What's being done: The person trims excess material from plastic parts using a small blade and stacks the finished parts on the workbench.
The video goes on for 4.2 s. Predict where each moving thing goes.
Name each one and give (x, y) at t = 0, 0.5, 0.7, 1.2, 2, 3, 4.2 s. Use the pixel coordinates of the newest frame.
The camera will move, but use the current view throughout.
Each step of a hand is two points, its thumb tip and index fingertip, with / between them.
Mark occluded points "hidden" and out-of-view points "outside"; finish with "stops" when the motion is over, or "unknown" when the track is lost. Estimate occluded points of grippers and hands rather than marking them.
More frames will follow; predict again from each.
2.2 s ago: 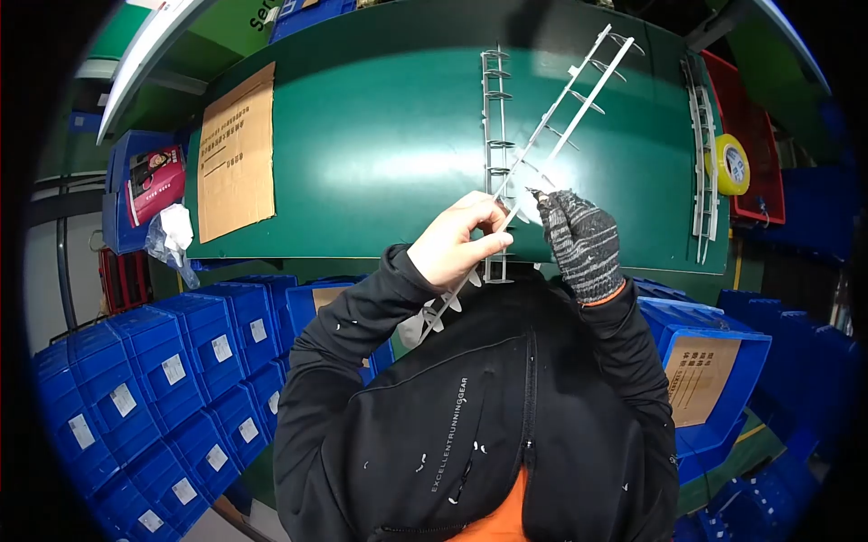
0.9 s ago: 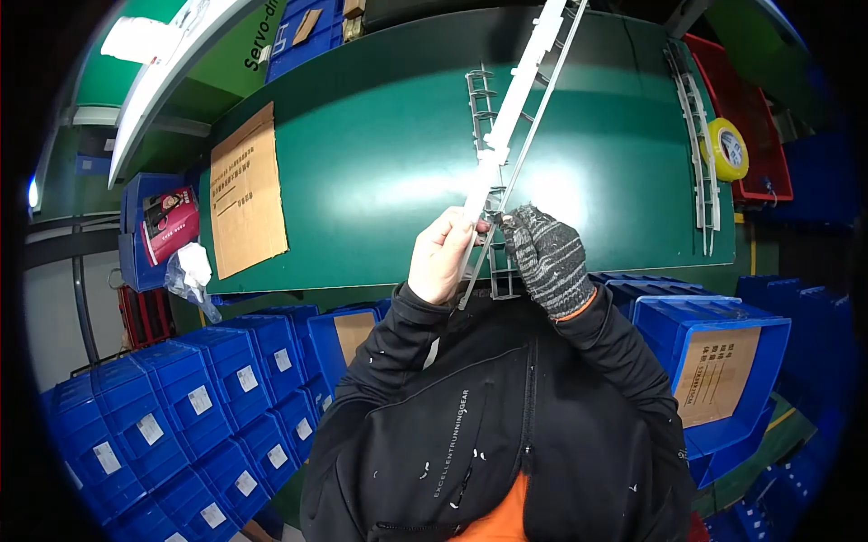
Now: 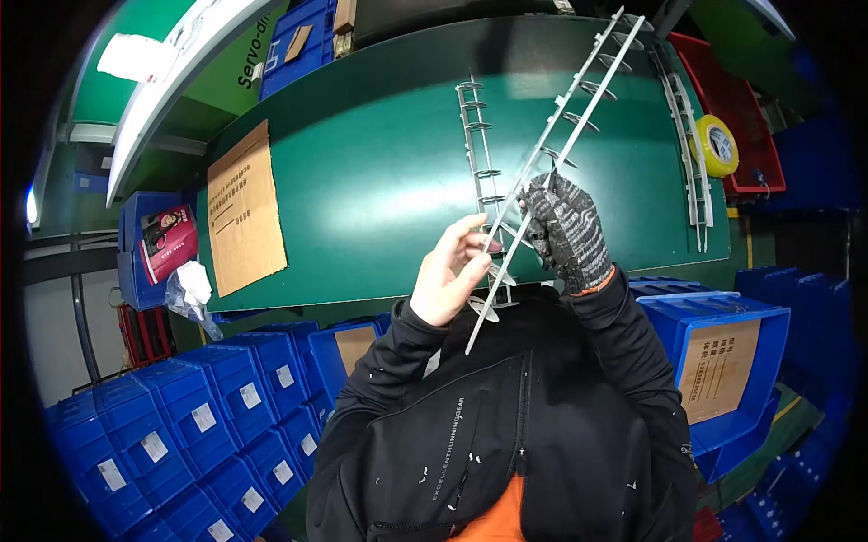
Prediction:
gray ladder-like plastic part: (553, 156) (466, 169) (462, 165) (437, 167) (446, 173) (420, 165) (420, 165)
gray ladder-like plastic part: (484, 183) (484, 183) (484, 183) (468, 174) (400, 172) (424, 284) (433, 288)
small black trimming blade: (552, 179) (471, 233) (466, 229) hidden hidden (461, 239) (475, 236)
left hand: (484, 254)/(485, 220) (406, 215)/(452, 216) (403, 210)/(447, 212) (385, 207)/(426, 207) (337, 130)/(343, 119) (443, 203)/(455, 216) (461, 211)/(471, 228)
right hand: (532, 194)/(522, 200) (481, 246)/(483, 239) (479, 234)/(476, 229) (474, 206)/(479, 207) (480, 251)/(474, 221) (474, 251)/(476, 245) (484, 251)/(478, 235)

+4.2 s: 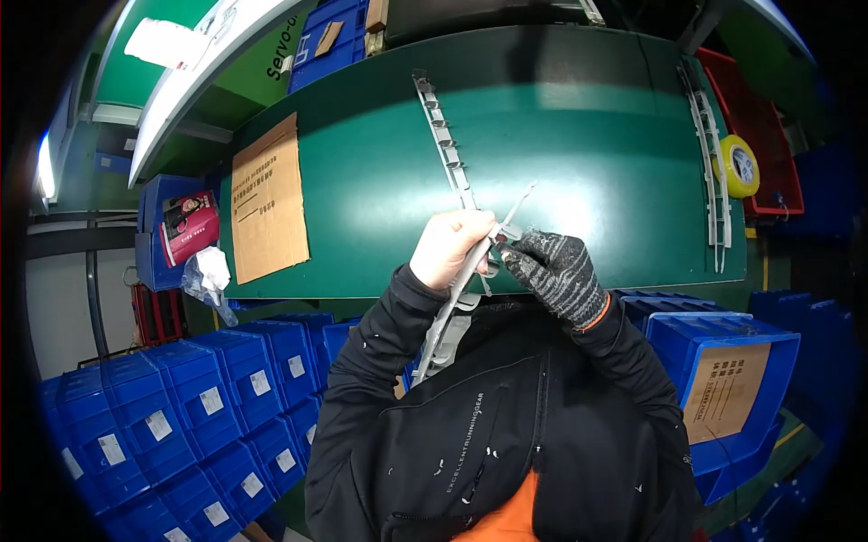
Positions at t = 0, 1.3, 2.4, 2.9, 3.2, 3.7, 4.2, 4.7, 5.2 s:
gray ladder-like plastic part: (457, 291) (430, 292) (486, 248) (462, 249) (466, 248) (462, 251) (463, 253) (464, 253) (474, 250)
small black trimming blade: (502, 244) hidden (583, 154) (512, 231) (499, 237) (514, 224) (506, 231) (505, 237) (537, 223)
left hand: (490, 219)/(499, 236) (455, 222)/(454, 227) (412, 233)/(439, 227) (463, 200)/(490, 224) (465, 197)/(491, 216) (464, 198)/(491, 222) (465, 199)/(492, 222) (462, 204)/(494, 224) (463, 198)/(484, 231)
right hand: (510, 260)/(505, 244) (544, 225)/(538, 230) (539, 181)/(534, 174) (521, 244)/(528, 238) (508, 249)/(519, 247) (525, 237)/(531, 237) (515, 244)/(524, 244) (513, 251)/(521, 250) (539, 236)/(537, 233)

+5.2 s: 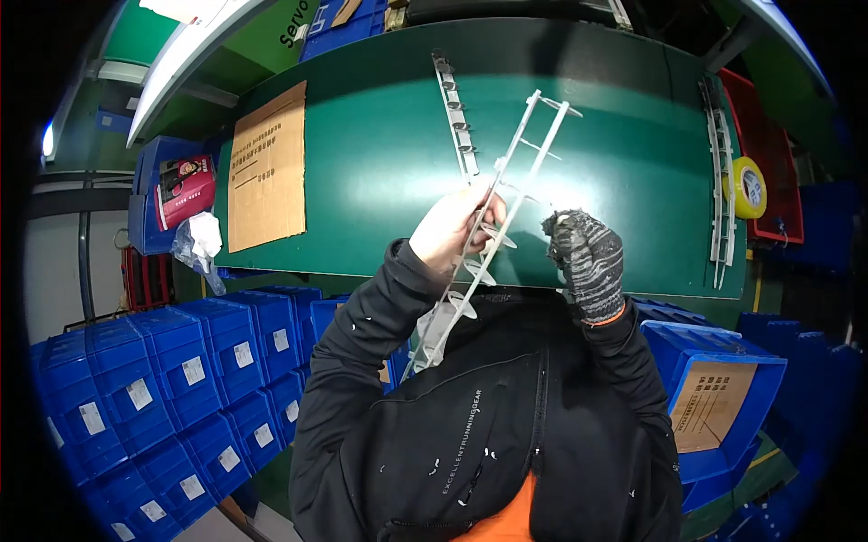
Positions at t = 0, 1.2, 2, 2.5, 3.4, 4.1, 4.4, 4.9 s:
gray ladder-like plastic part: (465, 153) (465, 153) (465, 153) (465, 153) (454, 152) (347, 138) (477, 163) (520, 201)
gray ladder-like plastic part: (486, 237) (544, 218) (561, 157) (562, 150) (649, 172) (494, 165) (562, 177) (551, 204)
small black trimming blade: (553, 217) hidden (533, 242) (535, 219) hidden hidden hidden hidden
left hand: (480, 183)/(498, 219) (496, 224)/(509, 216) (490, 209)/(487, 245) (515, 217)/(517, 235) (462, 205)/(457, 196) (386, 238)/(370, 215) (471, 211)/(468, 188) (511, 231)/(521, 217)
right hand: (554, 231)/(551, 227) (627, 175)/(617, 174) (547, 257)/(548, 249) (546, 238)/(548, 232) (649, 215)/(659, 211) (529, 216)/(527, 201) (569, 216)/(579, 210) (562, 246)/(555, 241)

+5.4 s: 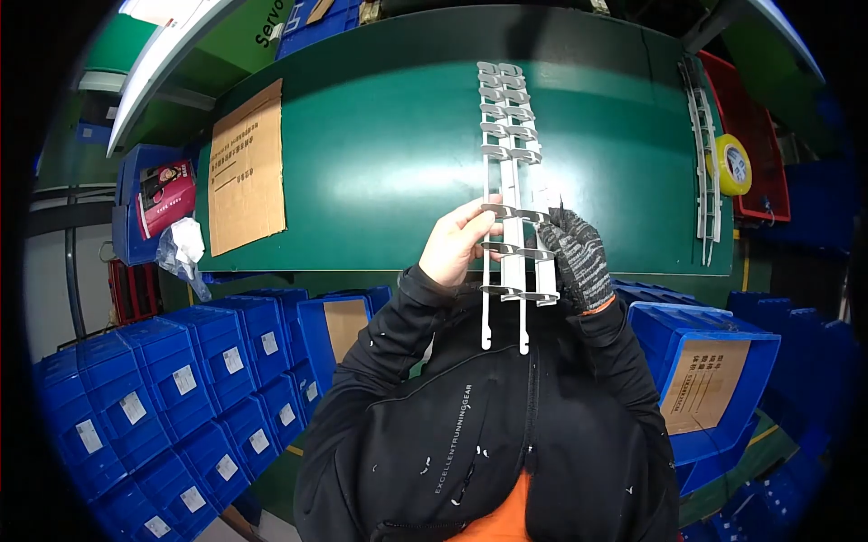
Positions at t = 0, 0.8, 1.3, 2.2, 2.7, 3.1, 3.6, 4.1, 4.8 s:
gray ladder-like plastic part: (500, 183) (489, 147) (483, 135) (684, 158) stops
gray ladder-like plastic part: (530, 183) (502, 144) (491, 137) (690, 161) (696, 157) stops
small black trimming blade: hidden hidden hidden hidden hidden (632, 211) (542, 196) (516, 235) (530, 212)
left hand: (487, 212)/(498, 199) (501, 212)/(496, 195) (495, 144)/(475, 144) (703, 150)/(683, 141) (590, 161)/(584, 126) (491, 200)/(474, 161) (397, 221)/(399, 214) (497, 218)/(491, 221) (457, 211)/(455, 182)
right hand: (544, 227)/(537, 224) (512, 207)/(527, 184) (506, 213)/(522, 180) (605, 254)/(604, 248) (616, 249)/(612, 249) (623, 222)/(618, 219) (543, 220)/(536, 210) (523, 262)/(519, 253) (532, 242)/(524, 233)

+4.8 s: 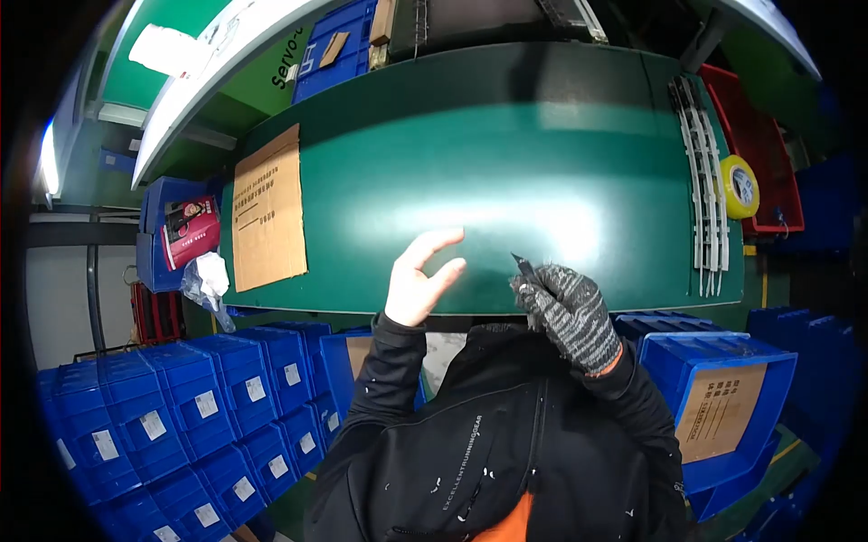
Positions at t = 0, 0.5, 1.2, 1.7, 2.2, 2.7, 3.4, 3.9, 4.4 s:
gray ladder-like plastic part: (422, 20) (422, 20) (436, 25) (571, 24) (501, 136) (454, 215) (452, 314) (417, 319) (436, 328)
gray ladder-like plastic part: hidden outside outside (593, 19) (528, 139) (495, 218) stops
small black trimming blade: (525, 268) (534, 290) (597, 266) (598, 262) (574, 241) (545, 259) (569, 218) (523, 246) (534, 254)
left hand: (460, 266)/(458, 238) (464, 263)/(467, 251) (439, 69)/(429, 50) (568, 66)/(569, 57) (492, 274)/(497, 262) (477, 244)/(451, 217) (438, 298)/(463, 278) (454, 304)/(471, 281) (462, 308)/(478, 286)
right hand: (526, 297)/(519, 288) (542, 336)/(532, 312) (606, 274)/(611, 265) (609, 272)/(612, 265) (580, 246)/(577, 244) (541, 277)/(537, 280) (537, 237)/(528, 237) (536, 264)/(530, 261) (544, 266)/(535, 270)

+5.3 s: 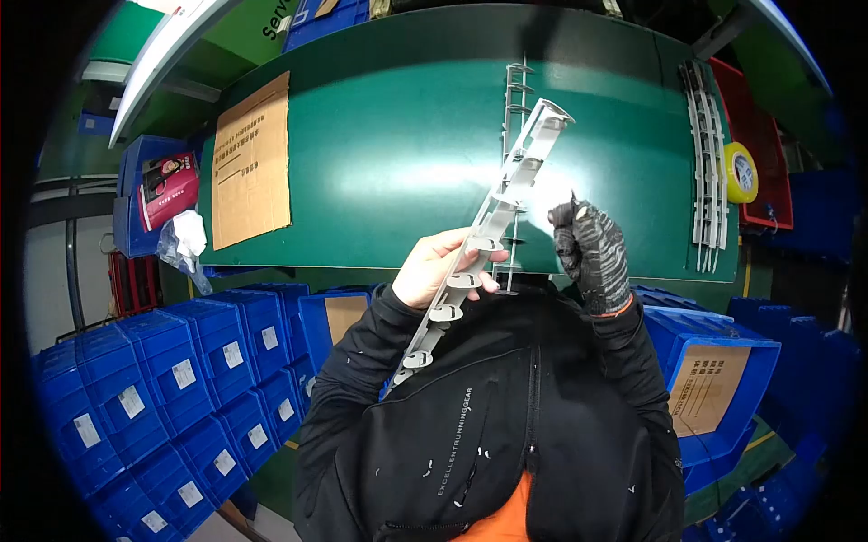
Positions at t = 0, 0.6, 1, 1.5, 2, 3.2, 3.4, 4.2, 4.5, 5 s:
gray ladder-like plastic part: (477, 244) (509, 224) (529, 229) (509, 207) (516, 196) (523, 195) (553, 175) (520, 140) (539, 124) (556, 161)
small black trimming blade: (574, 203) (607, 169) (561, 206) (599, 201) (516, 236) hidden hidden (505, 218) (508, 250) (569, 169)
left hand: (474, 243)/(489, 226) (460, 260)/(479, 232) (474, 273)/(500, 247) (483, 254)/(487, 252) (505, 257)/(496, 246) (513, 246)/(507, 228) (502, 244)/(498, 204) (473, 218)/(485, 230) (480, 216)/(477, 221) (491, 240)/(498, 224)
right hand: (576, 215)/(560, 223) (612, 171)/(584, 179) (563, 212)/(553, 208) (596, 208)/(581, 212) (534, 241)/(533, 235) (543, 210)/(542, 210) (551, 202)/(546, 205) (517, 230)/(511, 217) (525, 260)/(513, 271) (549, 184)/(538, 188)

